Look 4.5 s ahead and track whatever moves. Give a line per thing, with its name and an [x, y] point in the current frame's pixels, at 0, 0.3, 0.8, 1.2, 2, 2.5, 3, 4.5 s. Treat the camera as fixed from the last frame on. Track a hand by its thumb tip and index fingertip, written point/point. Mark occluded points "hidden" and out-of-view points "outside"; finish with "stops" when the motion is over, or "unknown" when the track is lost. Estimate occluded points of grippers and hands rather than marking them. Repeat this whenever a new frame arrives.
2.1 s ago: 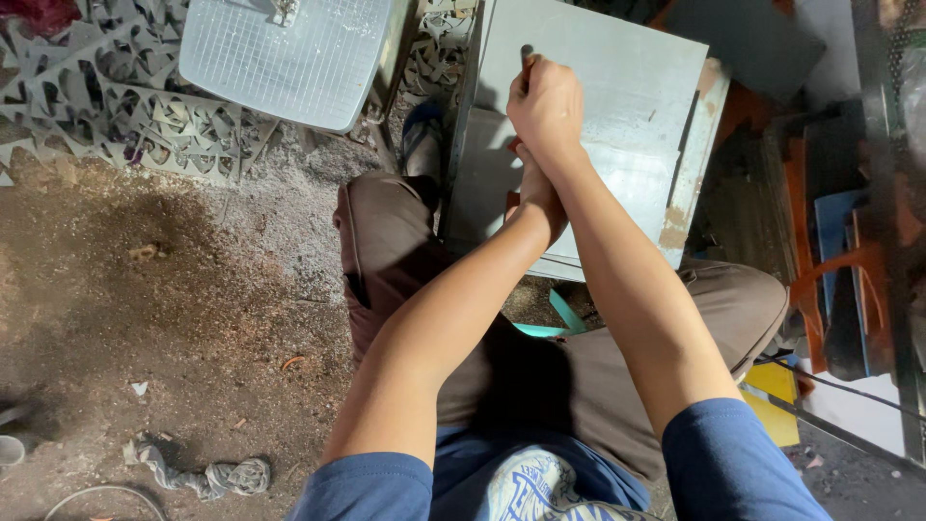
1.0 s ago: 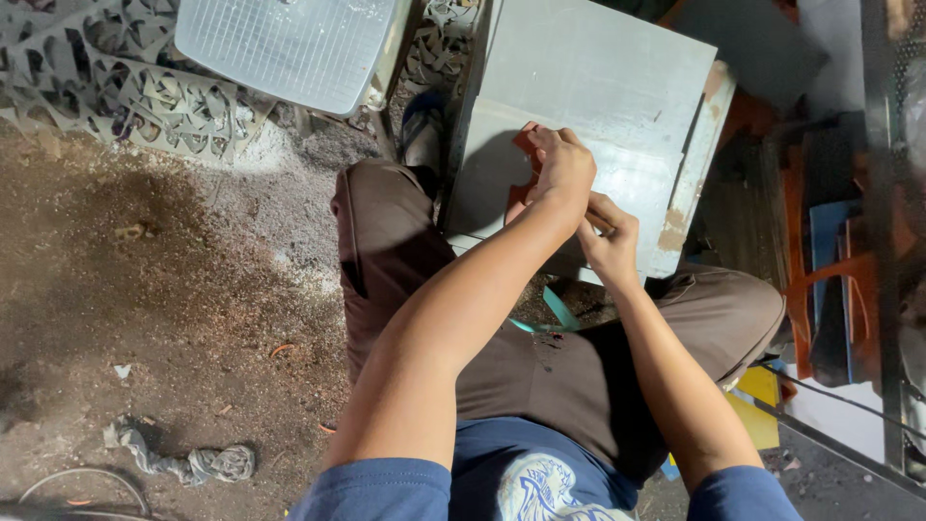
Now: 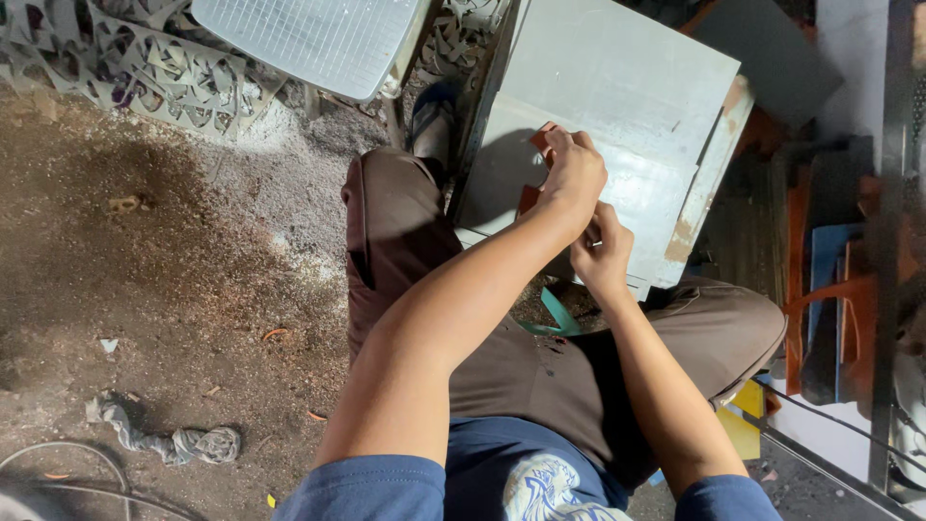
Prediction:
wooden-handled scriber awl: [592, 232] [583, 231] [580, 234] [577, 233] [575, 232] [570, 223] [564, 203] [557, 203]
curved reddish-brown template: [543, 164] [542, 158] [541, 161] [541, 161] [541, 159] [542, 176] [544, 194] [537, 196]
left hand: [553, 187]/[563, 163] [554, 185]/[562, 166] [556, 187]/[561, 168] [556, 185]/[564, 165] [554, 187]/[561, 167] [549, 175]/[548, 161] [542, 155]/[545, 154] [541, 163]/[539, 162]
right hand: [577, 223]/[584, 204] [573, 224]/[578, 209] [571, 222]/[574, 211] [570, 223]/[572, 206] [559, 223]/[567, 207] [563, 217]/[565, 208] [562, 203]/[564, 202] [558, 206]/[564, 211]

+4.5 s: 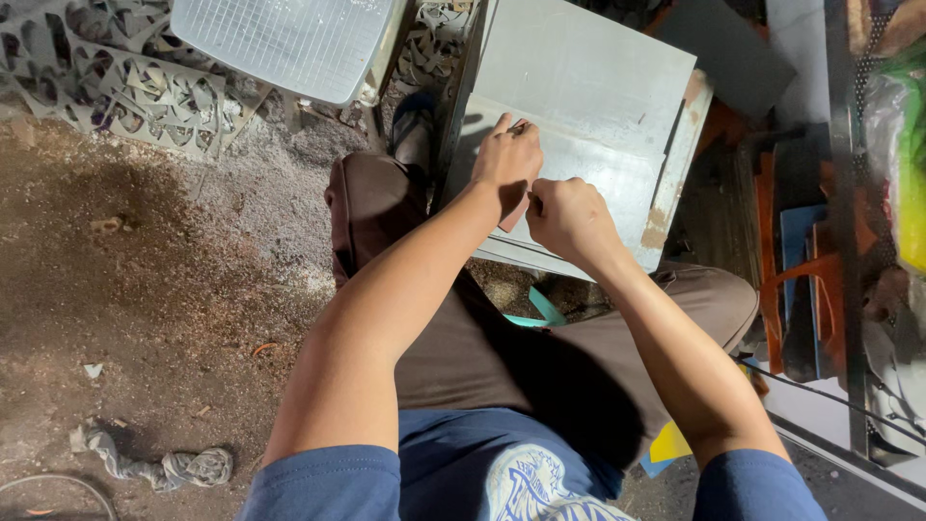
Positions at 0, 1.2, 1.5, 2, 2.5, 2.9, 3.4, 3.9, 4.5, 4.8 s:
wooden-handled scriber awl: [535, 200] [572, 148] [572, 147] [571, 143] [571, 143] [569, 140] [557, 136] [557, 130] [606, 185] [592, 198]
left hand: [520, 164]/[517, 162] [497, 184]/[510, 160] [498, 173]/[511, 150] [495, 177]/[511, 154] [495, 181]/[512, 156] [501, 172]/[511, 154] [522, 150]/[525, 141] [519, 153]/[520, 141] [504, 161]/[514, 152] [510, 163]/[520, 148]
right hand: [536, 202]/[542, 208] [563, 150]/[572, 143] [559, 142]/[574, 136] [558, 139]/[574, 135] [558, 140]/[574, 135] [564, 136]/[578, 127] [556, 127]/[567, 111] [553, 126]/[566, 109] [600, 181]/[630, 155] [578, 198]/[595, 187]

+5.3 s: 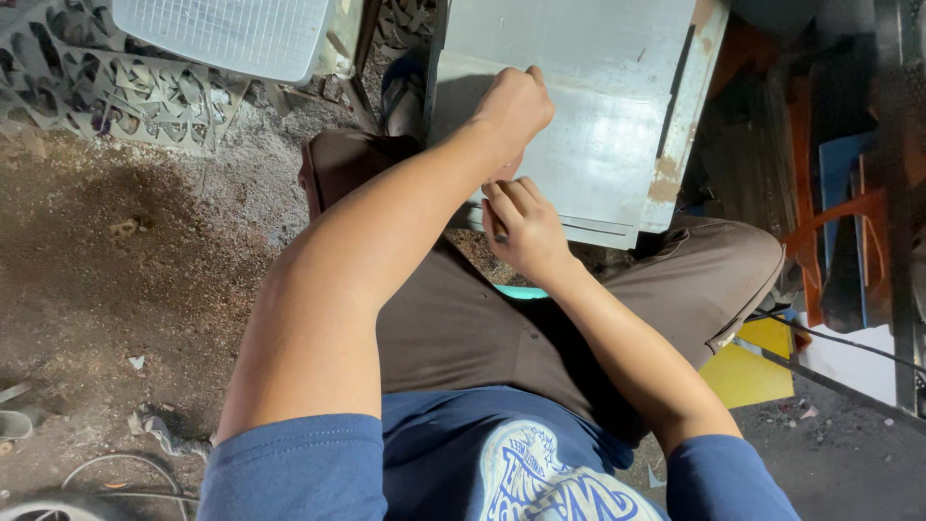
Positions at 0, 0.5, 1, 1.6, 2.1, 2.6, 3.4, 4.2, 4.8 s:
wooden-handled scriber awl: [496, 221] [481, 215] [476, 218] [480, 237] [492, 239] [509, 243] [618, 92] [559, 41] [556, 43]
curved reddish-brown template: [509, 165] hidden hidden [502, 176] [503, 176] [501, 177] [494, 132] [492, 119] [490, 108]
left hand: [490, 134]/[502, 120] [495, 139]/[506, 121] [493, 138]/[506, 122] [501, 126]/[504, 114] [503, 124]/[506, 111] [499, 125]/[502, 111] [510, 147]/[513, 117] [518, 141]/[519, 126] [511, 143]/[516, 128]
right hand: [488, 208]/[487, 184] [478, 206]/[477, 180] [481, 218]/[476, 186] [478, 243]/[476, 216] [490, 246]/[488, 229] [507, 247]/[504, 231] [609, 91]/[611, 82] [542, 29]/[539, 46] [539, 33]/[535, 46]

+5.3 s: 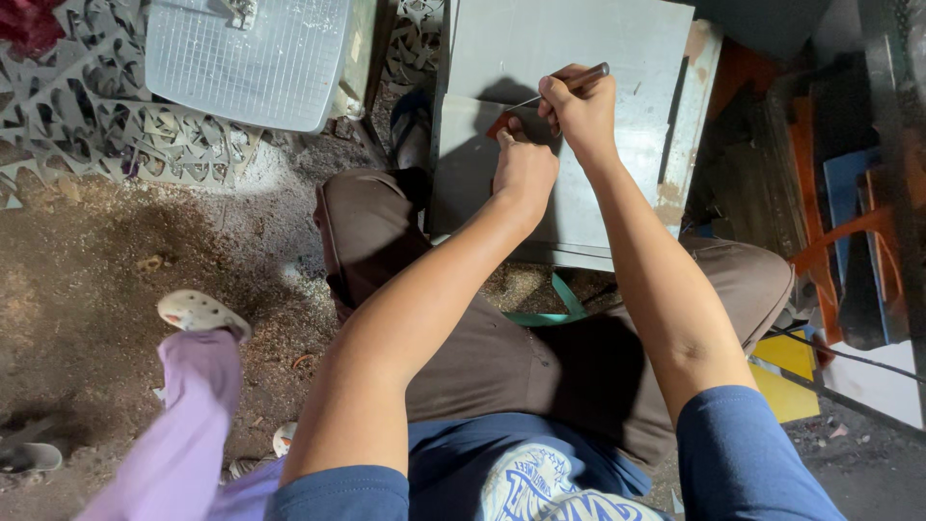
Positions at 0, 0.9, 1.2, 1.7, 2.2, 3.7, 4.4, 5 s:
wooden-handled scriber awl: [561, 88] [578, 117] [577, 143] [575, 178] [567, 212] [524, 266] [521, 271] [529, 273]
curved reddish-brown template: [499, 145] [520, 180] [519, 183] [516, 185] [511, 194] [504, 190] stops
left hand: [523, 176]/[525, 162] [503, 158]/[510, 141] [505, 151]/[509, 130] [512, 138]/[505, 125] [503, 147]/[504, 118] [498, 147]/[497, 122] [500, 148]/[496, 130] [502, 145]/[497, 134]
right hand: [546, 78]/[543, 92] [561, 101]/[558, 118] [564, 128]/[560, 138] [562, 163]/[558, 167] [557, 194]/[553, 198] [514, 252]/[516, 254] [513, 258]/[514, 261] [521, 256]/[522, 256]

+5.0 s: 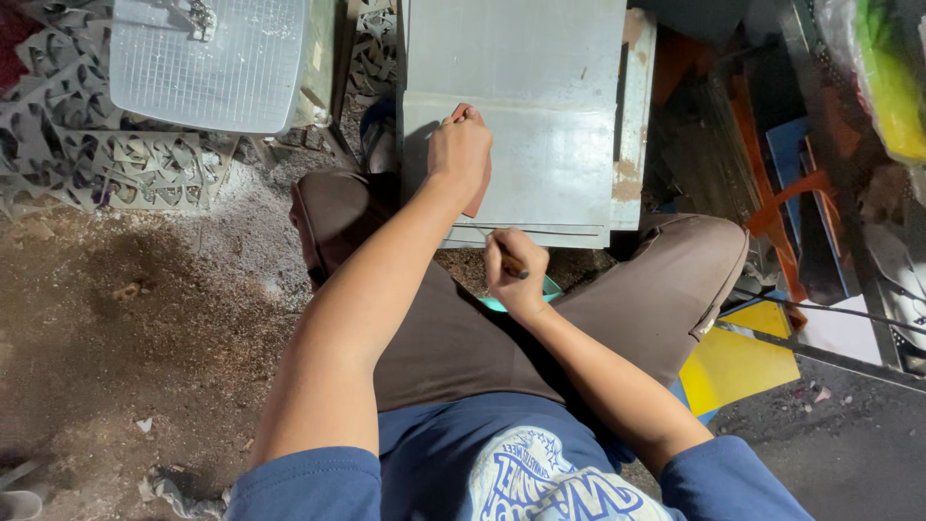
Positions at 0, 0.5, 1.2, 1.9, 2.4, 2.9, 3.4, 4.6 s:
wooden-handled scriber awl: [503, 253] [634, 182] [510, 187] [562, 163] [548, 161] [555, 161] [592, 158] [544, 160]
curved reddish-brown template: [479, 177] [466, 148] [481, 155] [548, 146] [529, 146] [532, 152] [551, 120] [523, 156]
left hand: [469, 138]/[464, 128] [483, 160]/[485, 144] [450, 123]/[456, 114] [494, 99]/[514, 86] [507, 119]/[524, 97] [515, 143]/[529, 100] [531, 110]/[516, 97] [489, 125]/[517, 118]
right hand: [494, 237]/[495, 237] [626, 161]/[619, 167] [504, 195]/[517, 158] [546, 171]/[559, 144] [529, 181]/[541, 148] [536, 181]/[547, 146] [570, 152]/[587, 131] [525, 207]/[531, 149]

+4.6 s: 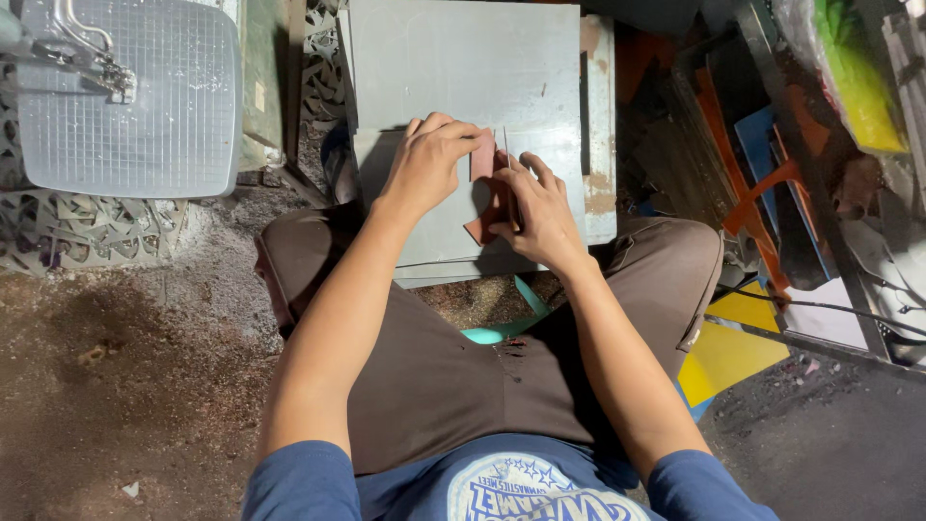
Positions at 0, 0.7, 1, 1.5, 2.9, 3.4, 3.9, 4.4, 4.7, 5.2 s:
left hand: [451, 153]/[479, 143] [443, 149]/[465, 143] [443, 147]/[462, 140] [441, 148]/[461, 142] [438, 147]/[457, 140] [435, 143]/[452, 116] [439, 145]/[465, 136] [469, 184]/[461, 148] [473, 190]/[469, 151] [474, 192]/[475, 159]

